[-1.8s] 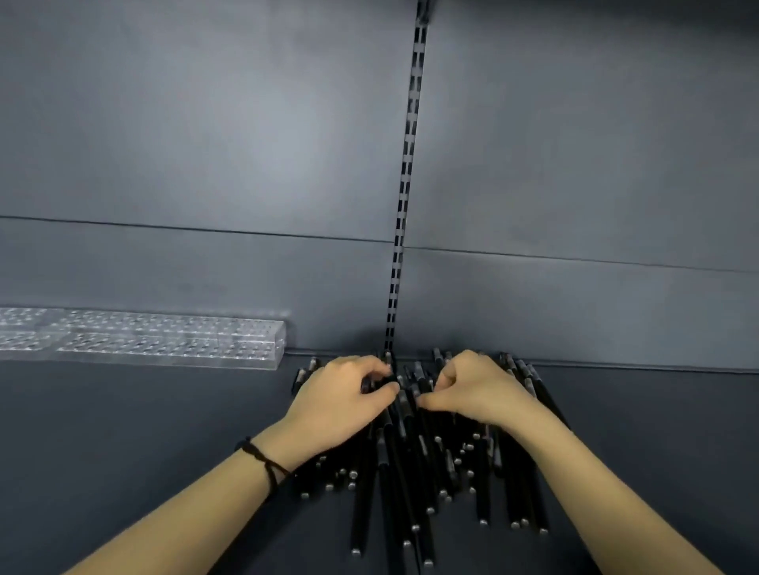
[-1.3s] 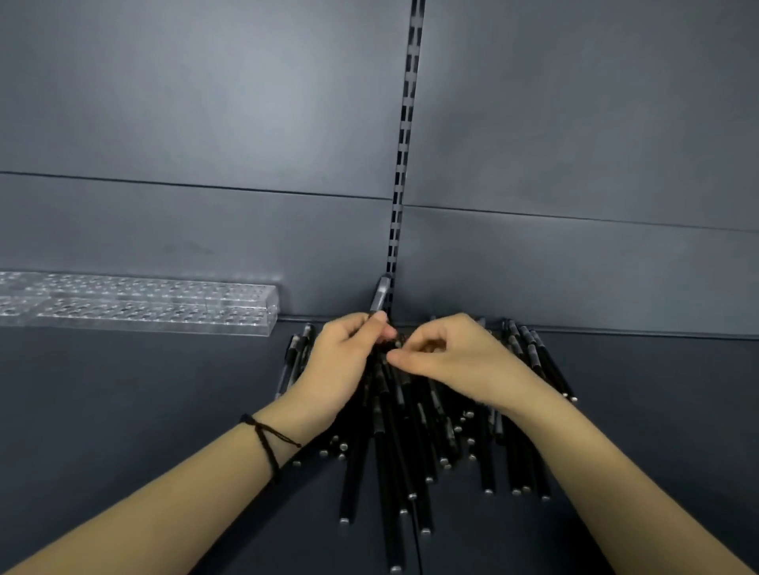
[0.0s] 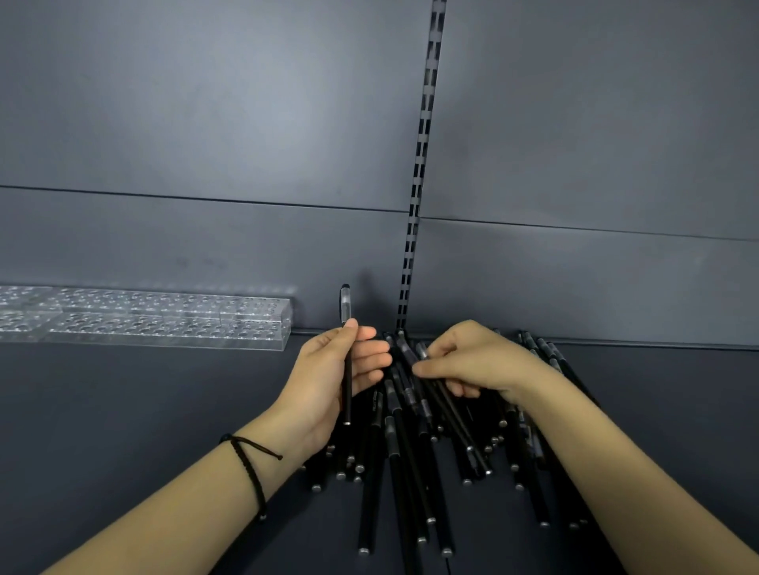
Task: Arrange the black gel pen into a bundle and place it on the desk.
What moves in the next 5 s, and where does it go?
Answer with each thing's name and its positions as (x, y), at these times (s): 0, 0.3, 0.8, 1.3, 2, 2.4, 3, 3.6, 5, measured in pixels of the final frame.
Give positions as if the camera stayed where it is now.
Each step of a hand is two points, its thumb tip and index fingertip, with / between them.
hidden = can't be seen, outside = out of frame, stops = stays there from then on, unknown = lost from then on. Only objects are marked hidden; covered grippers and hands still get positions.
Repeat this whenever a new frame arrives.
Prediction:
bundle of black gel pens: (346, 354) (384, 378) (377, 354) (367, 345) (352, 359) (352, 352) (322, 344) (330, 350) (345, 344)
left hand: (357, 317)/(380, 330) (396, 335)/(434, 357) (384, 317)/(406, 338) (385, 337)/(393, 319) (368, 318)/(382, 328) (358, 307)/(384, 312) (330, 295)/(346, 306) (351, 312)/(363, 320) (361, 305)/(364, 307)
right hand: (410, 368)/(437, 376) (408, 311)/(408, 324) (449, 319)/(451, 332) (409, 380)/(432, 382) (424, 344)/(427, 352) (376, 359)/(374, 369) (373, 444)/(420, 428) (404, 403)/(426, 405) (365, 373)/(376, 403)

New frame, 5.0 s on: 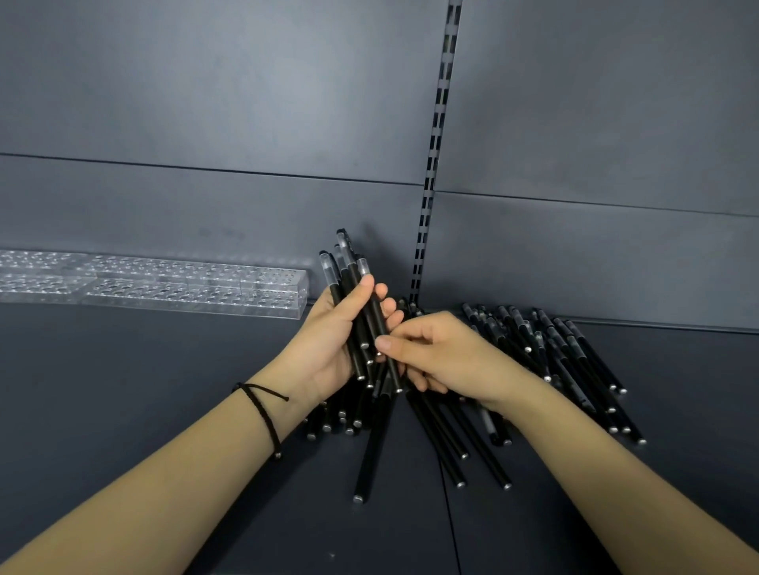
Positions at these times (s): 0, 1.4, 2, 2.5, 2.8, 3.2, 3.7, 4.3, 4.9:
bundle of black gel pens: (357, 311) (318, 341) (296, 317) (287, 317) (290, 317) (282, 313) (280, 321) (283, 322) (299, 323)
left hand: (373, 273)/(377, 276) (347, 304)/(377, 315) (325, 277)/(325, 297) (317, 284)/(313, 291) (320, 284)/(317, 293) (313, 279)/(302, 292) (307, 283)/(299, 295) (311, 285)/(305, 298) (332, 290)/(345, 302)
right hand: (376, 337)/(386, 366) (359, 284)/(354, 292) (360, 297)/(366, 321) (358, 369)/(386, 373) (383, 365)/(396, 366) (363, 366)/(368, 369) (340, 373)/(375, 377) (353, 372)/(390, 366) (356, 312)/(359, 323)

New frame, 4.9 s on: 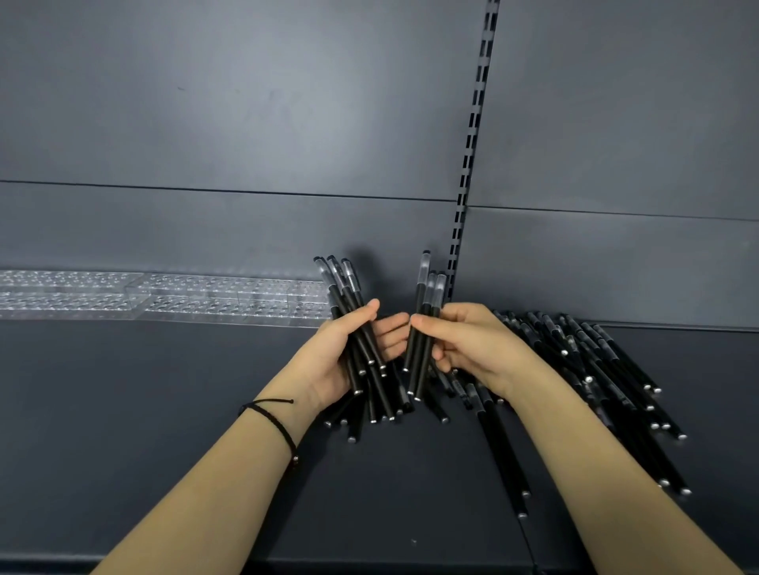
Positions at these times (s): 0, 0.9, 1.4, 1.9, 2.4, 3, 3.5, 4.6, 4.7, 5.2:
bundle of black gel pens: (355, 332) (391, 345) (393, 345) (385, 346) (332, 316) (328, 321) (320, 322) (316, 326) (318, 328) (354, 341)
left hand: (385, 301)/(396, 312) (425, 345)/(432, 350) (432, 350)/(427, 357) (419, 343)/(420, 344) (360, 288)/(363, 286) (353, 280)/(348, 295) (342, 279)/(340, 293) (342, 287)/(338, 295) (346, 291)/(343, 300) (390, 320)/(415, 335)
right hand: (407, 321)/(409, 331) (424, 280)/(447, 238) (413, 284)/(427, 245) (435, 270)/(426, 262) (402, 343)/(434, 369) (398, 354)/(405, 361) (374, 329)/(383, 324) (377, 369)/(406, 356) (377, 356)/(412, 351) (388, 302)/(390, 321)

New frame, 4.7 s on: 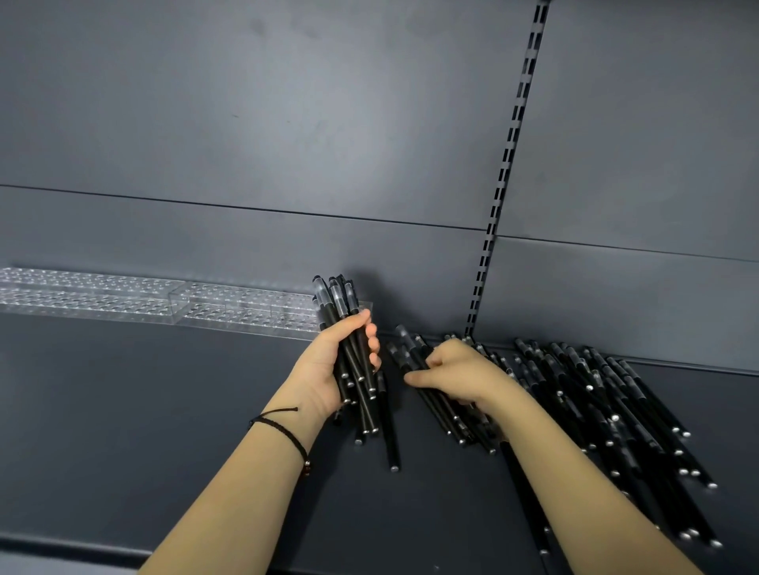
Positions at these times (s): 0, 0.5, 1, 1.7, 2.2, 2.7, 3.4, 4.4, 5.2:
bundle of black gel pens: (349, 347) (389, 361) (405, 359) (471, 370) (477, 402) (485, 381) (483, 399) (95, 363) outside
left hand: (377, 313)/(374, 322) (419, 344)/(442, 361) (434, 369)/(435, 363) (487, 383)/(485, 356) (487, 417)/(483, 407) (502, 397)/(494, 374) (488, 409)/(489, 397) (192, 351)/(195, 348) outside
right hand: (402, 377)/(437, 375) (418, 327)/(418, 345) (414, 312)/(424, 335) (468, 247)/(434, 270) (427, 310)/(421, 312) (426, 286)/(434, 307) (471, 277)/(414, 303) (281, 381)/(276, 355) outside

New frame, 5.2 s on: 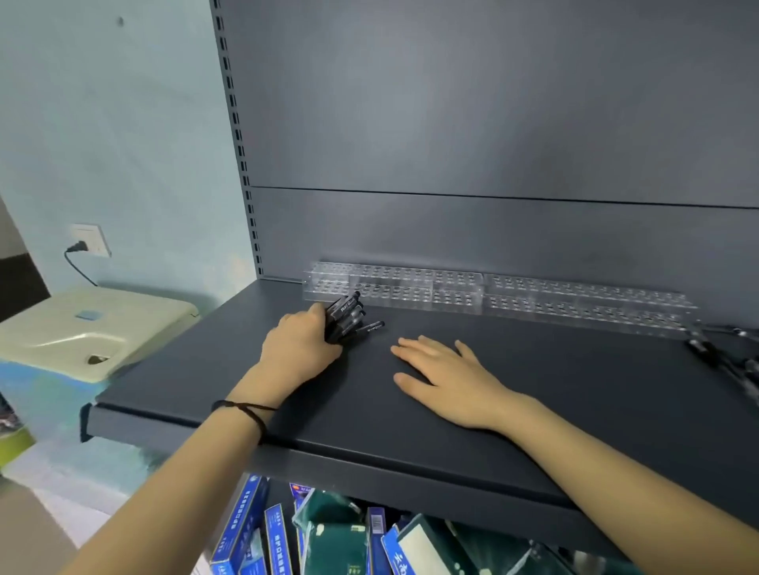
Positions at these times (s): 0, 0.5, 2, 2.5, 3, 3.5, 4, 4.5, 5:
bundle of black gel pens: (320, 332) (285, 327) (417, 325) hidden hidden hidden hidden hidden hidden
left hand: (339, 345)/(320, 326) (322, 314)/(312, 283) outside/(703, 351) outside/(733, 315) (722, 318)/(715, 327) (722, 318)/(720, 327) outside outside outside
right hand: (395, 373)/(390, 343) (398, 374)/(391, 343) outside outside outside outside outside outside outside

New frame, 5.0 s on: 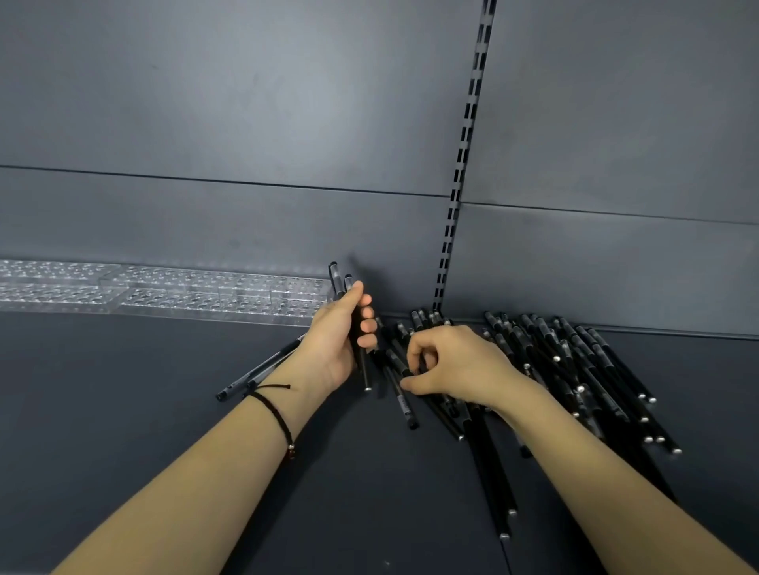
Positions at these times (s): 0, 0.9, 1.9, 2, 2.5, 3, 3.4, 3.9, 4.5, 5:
bundle of black gel pens: (353, 328) (384, 333) (366, 337) (368, 337) (362, 336) (353, 332) (354, 332) (382, 333) (375, 335) (368, 331)
left hand: (365, 284)/(370, 301) (382, 286)/(400, 294) (383, 286)/(390, 316) (385, 291)/(393, 314) (377, 303)/(385, 307) (364, 301)/(369, 303) (366, 300)/(373, 302) (388, 299)/(406, 293) (387, 300)/(404, 300) (380, 293)/(395, 293)
right hand: (399, 384)/(415, 373) (395, 329)/(393, 337) (406, 348)/(434, 364) (411, 353)/(432, 365) (398, 367)/(426, 371) (417, 363)/(431, 367) (410, 366)/(423, 369) (402, 340)/(406, 347) (439, 417)/(476, 412) (435, 396)/(456, 385)

